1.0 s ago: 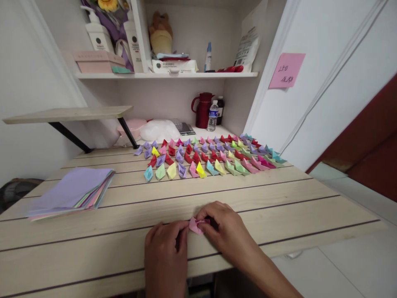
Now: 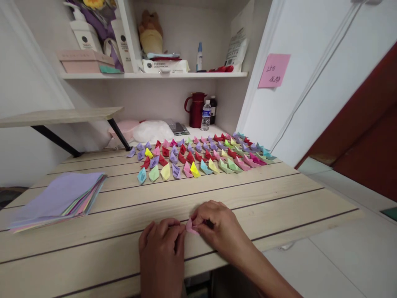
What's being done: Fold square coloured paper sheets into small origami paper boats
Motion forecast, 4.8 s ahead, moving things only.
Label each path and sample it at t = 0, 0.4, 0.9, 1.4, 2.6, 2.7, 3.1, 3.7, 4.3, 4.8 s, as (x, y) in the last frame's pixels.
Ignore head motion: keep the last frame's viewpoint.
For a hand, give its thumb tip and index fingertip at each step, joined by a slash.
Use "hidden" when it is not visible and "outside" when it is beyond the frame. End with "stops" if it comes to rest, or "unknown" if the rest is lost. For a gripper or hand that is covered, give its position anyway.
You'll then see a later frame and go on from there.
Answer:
pink origami paper boat: (191, 227) (192, 226) (194, 227) (189, 234) (190, 236) (190, 236) (189, 231) stops
left hand: (178, 230)/(186, 231) (185, 229)/(186, 223) (185, 231)/(186, 235) (181, 243)/(190, 236) (173, 249)/(185, 238) (173, 249)/(185, 238) (177, 234)/(185, 230) (175, 236)/(187, 230) (179, 242)/(185, 234) (178, 236)/(183, 240)
right hand: (195, 225)/(193, 231) (195, 225)/(190, 229) (198, 227)/(196, 229) (196, 229)/(194, 239) (191, 230)/(189, 236) (192, 231)/(189, 234) (193, 229)/(182, 227) (192, 226)/(186, 230) stops

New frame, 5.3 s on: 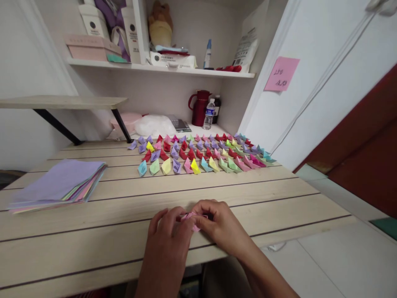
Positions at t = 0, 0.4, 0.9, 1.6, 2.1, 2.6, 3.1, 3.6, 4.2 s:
pink origami paper boat: (193, 221) (190, 221) (192, 221) (188, 212) (187, 222) (187, 220) (189, 225) stops
left hand: (185, 227)/(194, 220) (187, 225)/(193, 223) (180, 226)/(188, 221) (174, 225)/(168, 210) (180, 218)/(176, 216) (178, 218)/(170, 211) (182, 229)/(181, 222) (183, 225)/(174, 229) (186, 234)/(179, 215)
right hand: (191, 217)/(192, 226) (190, 216)/(188, 226) (183, 233)/(184, 227) (188, 221)/(184, 224) (187, 225)/(185, 236) (189, 223)/(183, 202) (194, 224)/(180, 209) (186, 233)/(181, 212) (190, 229)/(190, 228)

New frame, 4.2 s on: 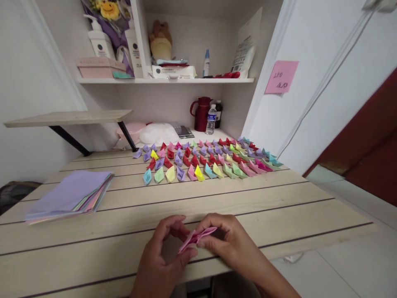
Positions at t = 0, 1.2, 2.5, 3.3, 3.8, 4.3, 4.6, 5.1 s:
pink origami paper boat: (196, 238) (199, 249) (202, 248) (205, 244) (205, 243) (201, 244) (205, 245) (205, 246)
left hand: (192, 245)/(184, 224) (185, 258)/(188, 238) (191, 244)/(195, 249) (197, 238)/(198, 249) (200, 236)/(195, 247) (178, 279)/(200, 256) (186, 278)/(208, 249) (186, 284)/(207, 253)
right hand: (195, 240)/(195, 238) (204, 251)/(205, 251) (207, 239)/(206, 248) (222, 270)/(203, 252) (218, 269)/(199, 251) (219, 272)/(200, 255) (228, 283)/(206, 267) (224, 271)/(208, 250)

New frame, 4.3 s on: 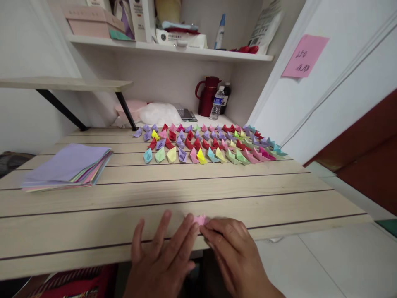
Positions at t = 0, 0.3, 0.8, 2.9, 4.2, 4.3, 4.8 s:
left hand: (176, 249)/(199, 231) (183, 249)/(207, 226) (183, 254)/(205, 229) (194, 251)/(202, 231) (188, 231)/(182, 216) (189, 233)/(184, 222) (188, 232)/(186, 223)
right hand: (216, 246)/(199, 230) (224, 256)/(204, 241) (221, 245)/(208, 226) (193, 218)/(197, 212) (209, 226)/(205, 205) (210, 227)/(206, 220) (209, 230)/(208, 234)

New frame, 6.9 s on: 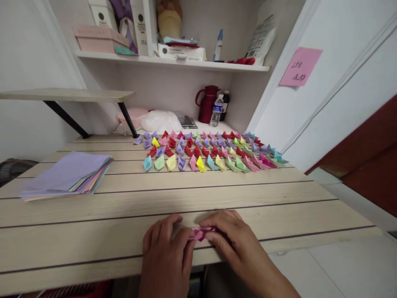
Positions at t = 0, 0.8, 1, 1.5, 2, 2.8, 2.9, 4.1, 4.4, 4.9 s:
left hand: (186, 238)/(192, 235) (188, 249)/(196, 242) (191, 241)/(194, 240) (192, 239)/(193, 238) (190, 233)/(191, 241) (202, 266)/(206, 242) (192, 261)/(201, 237) (167, 270)/(182, 239) (170, 271)/(188, 238) (176, 249)/(172, 227)
right hand: (207, 232)/(202, 233) (208, 237)/(206, 242) (207, 238)/(205, 240) (204, 237)/(207, 239) (203, 226)/(208, 234) (204, 229)/(203, 228) (205, 228)/(204, 228) (205, 256)/(190, 241) (216, 265)/(199, 241) (229, 253)/(222, 225)

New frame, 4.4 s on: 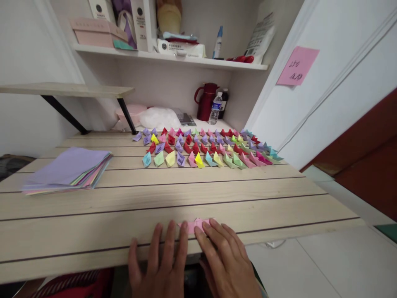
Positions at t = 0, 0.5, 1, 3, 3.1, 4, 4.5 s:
pink origami paper boat: (195, 226) (198, 228) (199, 210) (190, 185) (191, 185) (191, 189) (191, 185)
left hand: (169, 260)/(186, 230) (175, 239)/(171, 219) (182, 219)/(189, 200) unknown
right hand: (213, 254)/(197, 232) (225, 242)/(219, 216) (212, 209)/(213, 215) (193, 187)/(194, 183) (192, 190)/(192, 180) (191, 188)/(190, 189) (200, 184)/(199, 185)

